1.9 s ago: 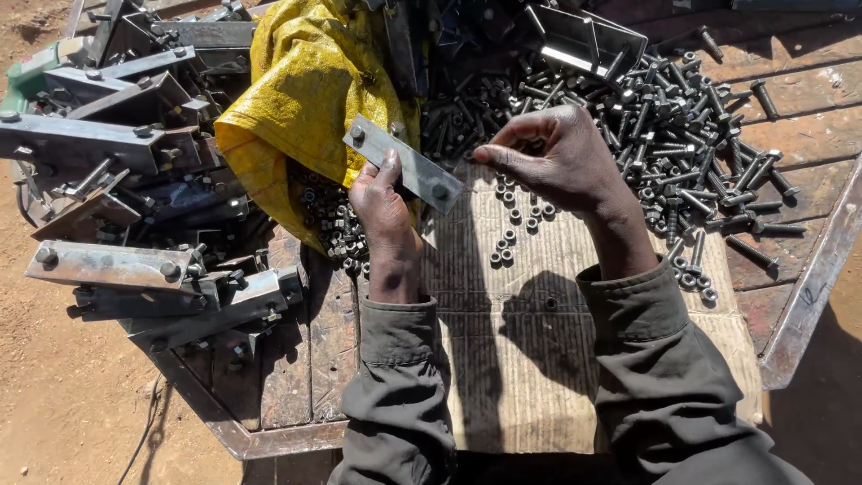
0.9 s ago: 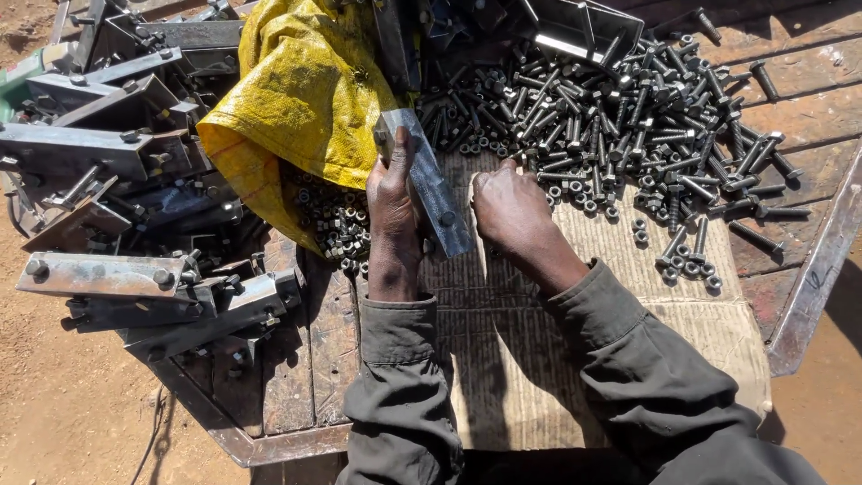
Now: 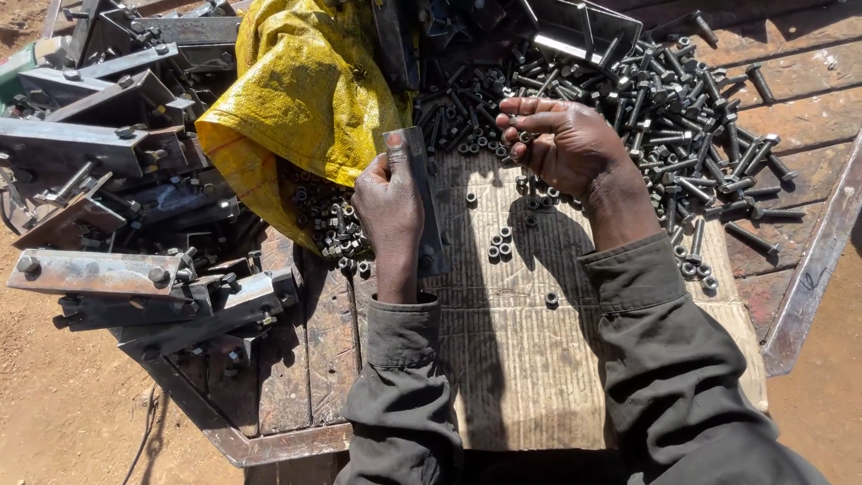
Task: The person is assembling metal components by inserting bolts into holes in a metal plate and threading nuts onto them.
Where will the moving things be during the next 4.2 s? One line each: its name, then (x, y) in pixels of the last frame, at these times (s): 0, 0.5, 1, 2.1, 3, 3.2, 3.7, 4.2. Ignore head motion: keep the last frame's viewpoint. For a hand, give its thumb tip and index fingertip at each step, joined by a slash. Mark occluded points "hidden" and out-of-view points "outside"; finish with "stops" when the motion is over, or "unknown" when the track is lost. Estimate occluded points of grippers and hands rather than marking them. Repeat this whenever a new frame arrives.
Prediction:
steel angle bracket with bolts: (422, 199) (442, 207) (439, 207) (429, 206) (430, 209) (431, 209) (423, 208) (415, 212)
handful of hex nuts: (523, 135) (463, 139) (455, 142) (446, 139) (454, 138) (458, 135) (445, 151) (434, 165)
left hand: (392, 136)/(408, 173) (402, 137)/(427, 144) (402, 137)/(433, 137) (391, 138)/(422, 140) (402, 135)/(426, 138) (402, 134)/(429, 139) (413, 127)/(431, 132) (394, 139)/(404, 139)
right hand: (520, 121)/(504, 108) (458, 136)/(463, 135) (452, 144)/(463, 141) (460, 111)/(456, 149) (455, 116)/(457, 156) (461, 110)/(454, 141) (465, 118)/(457, 147) (440, 161)/(433, 161)

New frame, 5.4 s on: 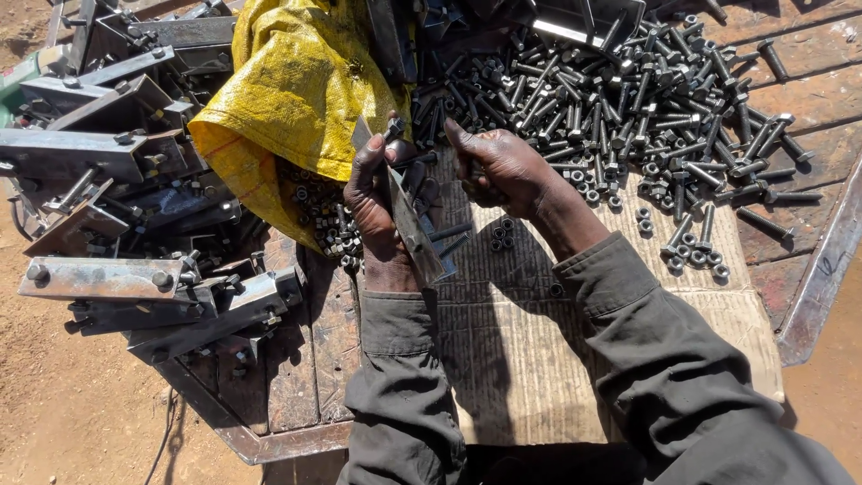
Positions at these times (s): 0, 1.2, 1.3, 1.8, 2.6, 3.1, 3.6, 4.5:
steel angle bracket with bolts: (408, 209) (403, 207) (403, 207) (425, 180) (427, 170) (423, 168) (422, 162) (395, 161)
handful of hex nuts: hidden (438, 151) (430, 149) hidden hidden (463, 143) (460, 140) hidden
left hand: (379, 131)/(390, 129) (374, 131)/(388, 126) (376, 131)/(389, 127) (418, 120)/(412, 136) (430, 158)/(448, 150) (448, 161)/(443, 151) (460, 164)/(439, 147) (430, 159)/(401, 148)
right hand: (445, 122)/(446, 168) (441, 122)/(438, 162) (441, 121)/(438, 164) (413, 177)/(425, 195) (486, 103)/(469, 130) (464, 146)/(465, 151) (457, 134)/(480, 167) (460, 184)/(463, 173)

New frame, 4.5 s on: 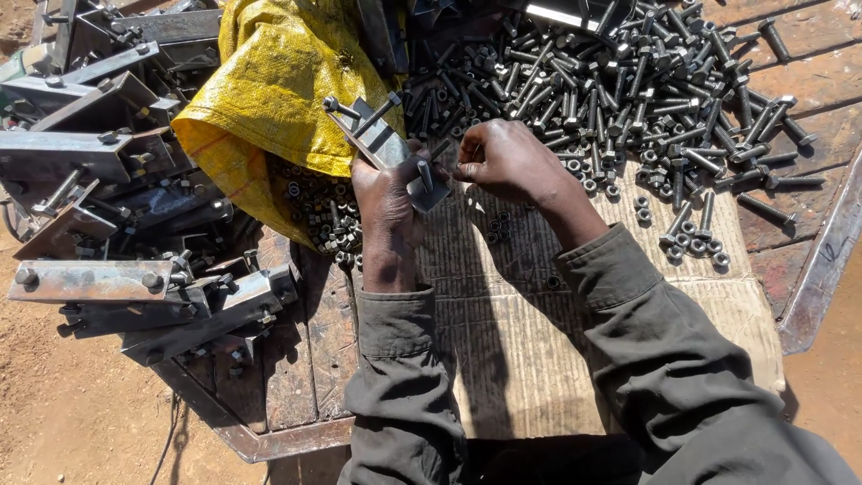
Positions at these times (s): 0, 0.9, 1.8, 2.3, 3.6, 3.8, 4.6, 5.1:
steel angle bracket with bolts: (391, 152) (402, 149) (394, 149) (396, 149) (400, 152) (400, 153) (371, 125) (355, 125)
handful of hex nuts: hidden (464, 137) (451, 130) (449, 130) (445, 145) (449, 150) (460, 143) (467, 139)
left hand: (426, 149)/(396, 139) (435, 149)/(412, 136) (425, 146)/(401, 131) (427, 145)/(407, 133) (433, 149)/(408, 137) (433, 151)/(411, 137) (411, 118)/(383, 108) (395, 122)/(365, 111)
right hand: (456, 174)/(459, 163) (460, 105)/(460, 144) (455, 102)/(453, 138) (449, 127)/(445, 110) (447, 137)/(444, 110) (447, 128)/(448, 118) (428, 167)/(423, 162) (467, 125)/(453, 114)

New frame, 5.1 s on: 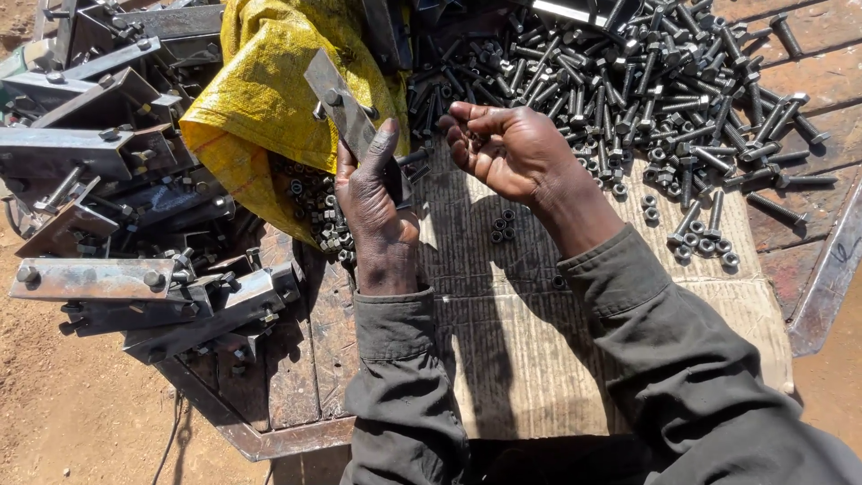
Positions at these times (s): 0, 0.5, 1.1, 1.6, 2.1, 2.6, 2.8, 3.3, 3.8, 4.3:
steel angle bracket with bolts: (354, 124) (346, 137) (323, 138) (319, 141) (323, 141) (333, 133) (330, 135) (321, 142) (325, 152) (328, 152)
handful of hex nuts: (469, 137) (467, 159) (426, 152) (400, 173) (384, 168) (393, 167) (393, 168) (395, 178) stops
left hand: (395, 120)/(365, 109) (373, 128)/(356, 123) (358, 127)/(323, 125) (354, 131)/(321, 129) (361, 128)/(324, 123) (376, 128)/(332, 121) (367, 131)/(325, 124) (362, 134)/(327, 130) (363, 128)/(353, 141) (361, 132)/(356, 153)
right hand: (469, 122)/(455, 111) (455, 93)/(445, 132) (420, 158)/(407, 139) (404, 178)/(406, 169) (391, 164)/(407, 187) (396, 146)/(431, 192) (395, 153)/(404, 174) (397, 169)/(403, 182) (390, 148)/(407, 200) (388, 151)/(406, 190)

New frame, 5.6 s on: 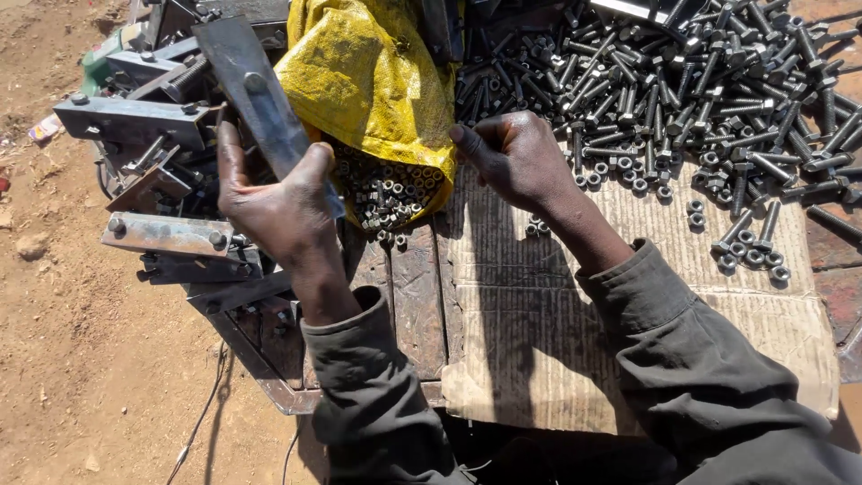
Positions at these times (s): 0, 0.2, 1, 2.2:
steel angle bracket with bolts: (265, 112) (65, 106) (136, 164) hidden
left hand: (325, 141)/(237, 102) (152, 143)/(90, 117) (283, 142)/(177, 125) outside
right hand: (450, 131)/(460, 166) (440, 143)/(466, 184) (515, 100)/(536, 135) (577, 161)/(566, 170)

